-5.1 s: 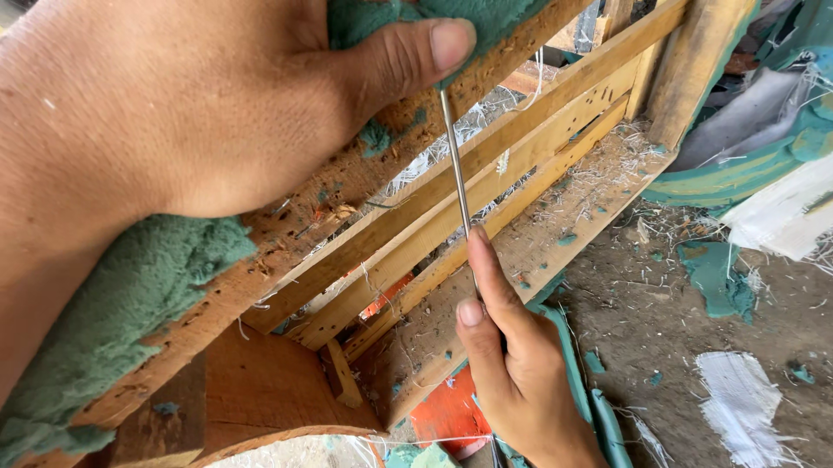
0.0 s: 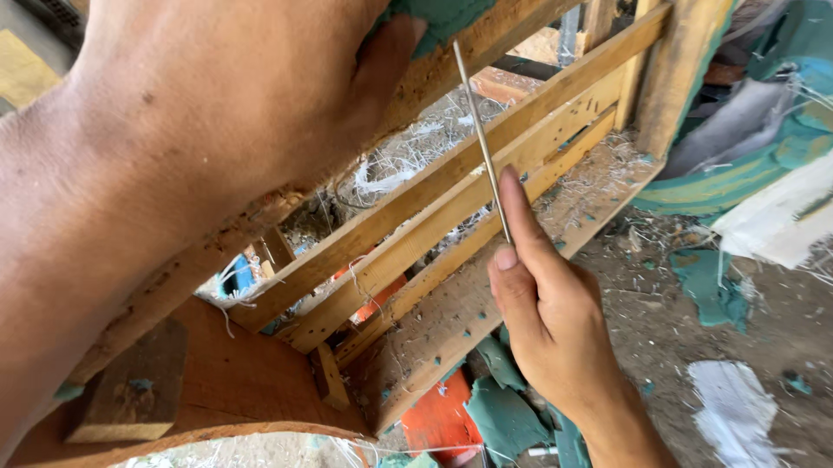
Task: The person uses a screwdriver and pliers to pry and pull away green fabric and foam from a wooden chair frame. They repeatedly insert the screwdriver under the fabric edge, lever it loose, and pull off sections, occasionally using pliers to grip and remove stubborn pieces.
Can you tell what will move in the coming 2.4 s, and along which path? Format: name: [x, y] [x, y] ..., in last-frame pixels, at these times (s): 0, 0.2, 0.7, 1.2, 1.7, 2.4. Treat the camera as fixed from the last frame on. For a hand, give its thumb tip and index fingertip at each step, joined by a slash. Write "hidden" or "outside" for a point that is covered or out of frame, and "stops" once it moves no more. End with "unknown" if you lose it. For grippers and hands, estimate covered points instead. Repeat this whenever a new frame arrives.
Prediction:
black-handled screwdriver: [508, 239] [485, 225] [434, 205] [722, 95] [539, 260] [469, 226]
green foam padding: hidden hidden outside outside outside [416, 8]
right hand: [500, 265]/[513, 185] [483, 261]/[487, 185] [429, 216]/[437, 143] outside [552, 267]/[512, 192] [476, 279]/[479, 221]

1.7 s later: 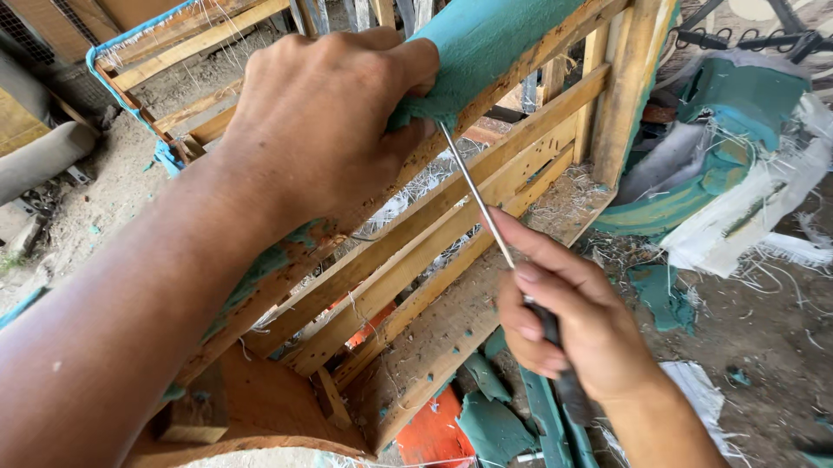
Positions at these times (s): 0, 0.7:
black-handled screwdriver: [517, 276] [456, 250]
green foam padding: [442, 78] [415, 88]
left hand: [417, 126]/[401, 98] [402, 121]/[381, 89]
right hand: [527, 281]/[492, 222] [464, 296]/[464, 246]

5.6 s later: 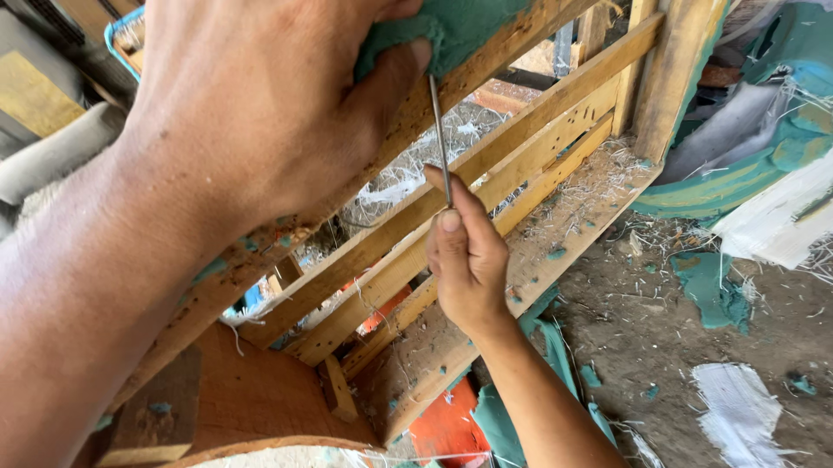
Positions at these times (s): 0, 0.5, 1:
black-handled screwdriver: [450, 205] [578, 222] [574, 221]
green foam padding: [429, 32] [431, 15] [431, 21]
left hand: [392, 67]/[377, 32] [399, 46]/[367, 13] [412, 59]/[379, 14]
right hand: [442, 212]/[432, 167] [574, 242]/[555, 188] [545, 252]/[524, 220]

